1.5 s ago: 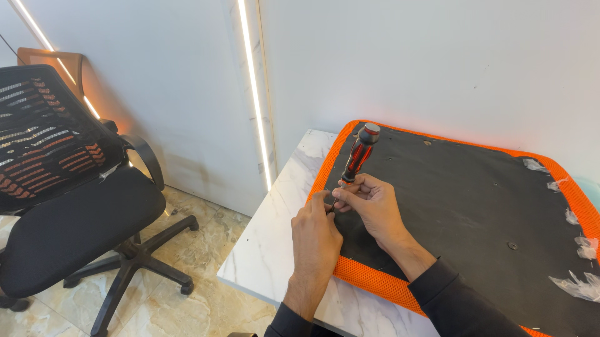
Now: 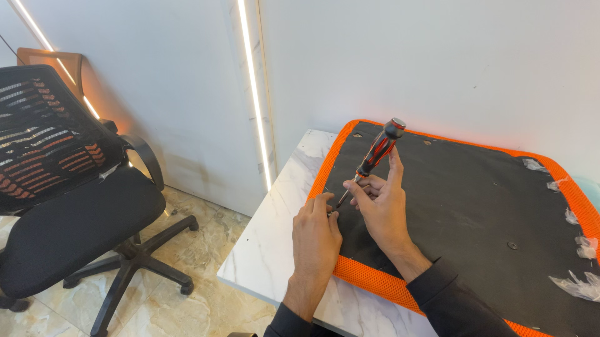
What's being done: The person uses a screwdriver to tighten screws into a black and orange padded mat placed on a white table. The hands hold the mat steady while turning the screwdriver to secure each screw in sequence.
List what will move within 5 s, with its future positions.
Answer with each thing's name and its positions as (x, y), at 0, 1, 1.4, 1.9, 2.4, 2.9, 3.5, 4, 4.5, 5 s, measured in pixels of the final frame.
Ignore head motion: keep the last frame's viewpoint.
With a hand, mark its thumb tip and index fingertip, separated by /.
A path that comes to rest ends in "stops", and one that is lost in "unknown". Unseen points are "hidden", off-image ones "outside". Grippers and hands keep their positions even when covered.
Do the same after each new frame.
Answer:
red and black screwdriver: (372, 159) (357, 165) (356, 163) (339, 155) (333, 154) (335, 153) (330, 154) (337, 158) (333, 157) (331, 155)
left hand: (334, 215)/(331, 197) (315, 169)/(331, 171) (359, 184)/(349, 169) (338, 173)/(341, 166) (329, 167)/(340, 166) (329, 167)/(343, 169) (324, 168)/(339, 163) (331, 171)/(340, 170) (331, 173)/(333, 165) (333, 172)/(336, 163)
right hand: (349, 183)/(391, 146) (338, 193)/(372, 150) (343, 196)/(361, 156) (330, 209)/(341, 167) (331, 207)/(338, 171) (330, 206)/(336, 172) (329, 215)/(329, 195) (327, 212)/(333, 195) (329, 212)/(331, 196) (329, 213)/(330, 188)

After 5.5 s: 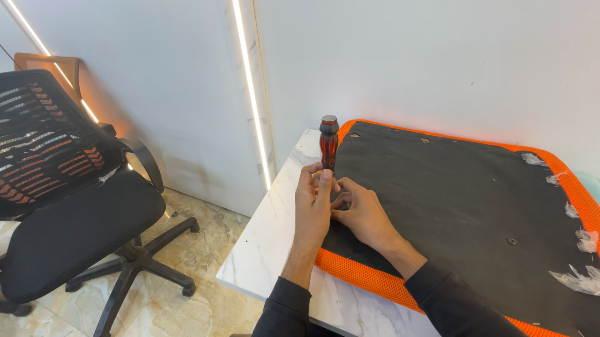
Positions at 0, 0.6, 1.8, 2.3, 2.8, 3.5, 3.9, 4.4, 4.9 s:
red and black screwdriver: (328, 154) (325, 154) (340, 156) (330, 157) (332, 153) (335, 158) (323, 156) (331, 155) (338, 162)
left hand: (329, 168)/(330, 163) (324, 170)/(328, 164) (339, 171)/(335, 165) (340, 174)/(333, 166) (329, 171)/(333, 161) (338, 173)/(335, 164) (334, 172)/(329, 165) (333, 174)/(331, 163) (344, 178)/(337, 170)

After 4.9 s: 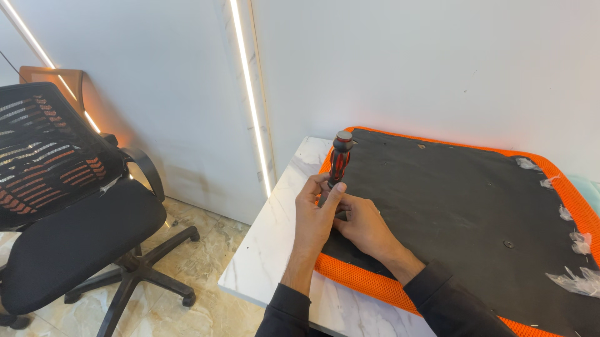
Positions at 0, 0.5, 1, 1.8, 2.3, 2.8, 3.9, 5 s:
red and black screwdriver: (337, 168) (334, 163) (340, 164) (328, 164) (328, 163) (337, 157) (591, 192) (575, 200)
left hand: (344, 184)/(337, 176) (333, 177)/(338, 177) (334, 179)/(339, 178) (330, 177)/(336, 174) (331, 176)/(335, 171) (332, 171)/(340, 168) (518, 230)/(521, 209) (516, 236)/(520, 232)
right hand: (326, 219)/(322, 197) (326, 220)/(327, 183) (330, 221)/(334, 202) (329, 221)/(328, 203) (329, 219)/(326, 201) (351, 181)/(369, 151) (568, 179)/(580, 169) (551, 200)/(557, 187)

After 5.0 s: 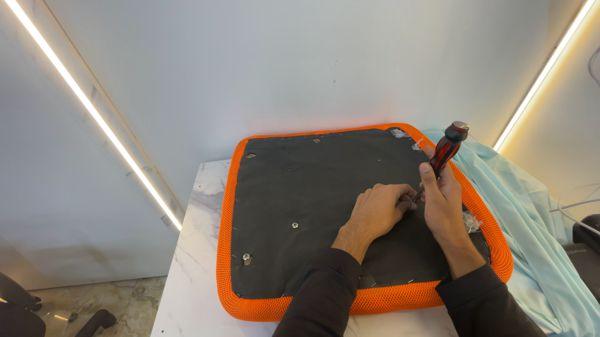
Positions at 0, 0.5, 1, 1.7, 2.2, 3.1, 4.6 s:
red and black screwdriver: (440, 160) (444, 161) (439, 162) (437, 159) (431, 161) (426, 158) (421, 157)
right hand: (424, 167)/(425, 152) (426, 172)/(436, 163) (424, 174)/(431, 170) (421, 175)/(433, 167) (411, 182)/(426, 170) (411, 189)/(419, 182) (409, 190)/(413, 184)

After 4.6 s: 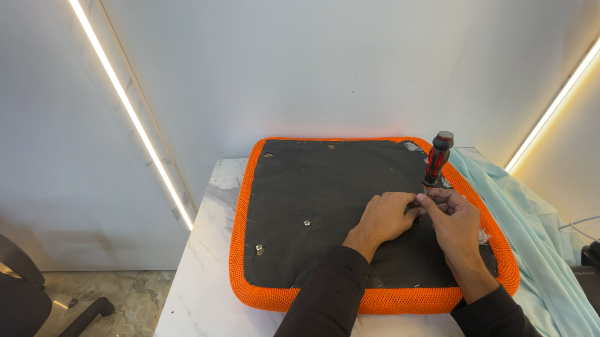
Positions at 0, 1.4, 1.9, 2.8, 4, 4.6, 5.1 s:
red and black screwdriver: (434, 168) (430, 171) (435, 166) (449, 167) (447, 170) stops
right hand: (421, 199)/(425, 194) (419, 201)/(427, 189) (423, 199)/(437, 179) (430, 194)/(445, 178) (433, 191)/(444, 182) (430, 191)/(445, 180) (429, 192)/(441, 178)

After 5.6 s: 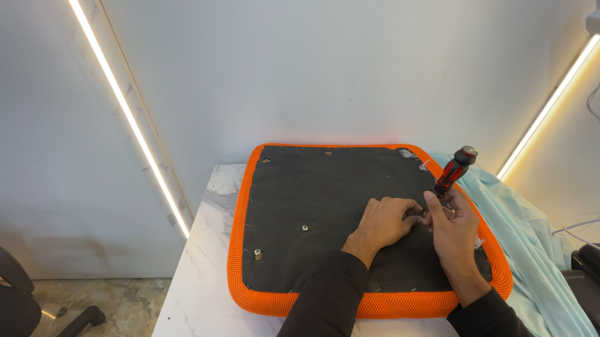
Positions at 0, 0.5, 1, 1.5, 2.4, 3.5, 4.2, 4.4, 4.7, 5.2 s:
right hand: (430, 196)/(435, 186) (430, 196)/(448, 183) (433, 195)/(443, 186) (433, 195)/(441, 188) (429, 196)/(438, 192) (435, 195)/(438, 182) (428, 197)/(433, 187) (429, 196)/(436, 187) stops

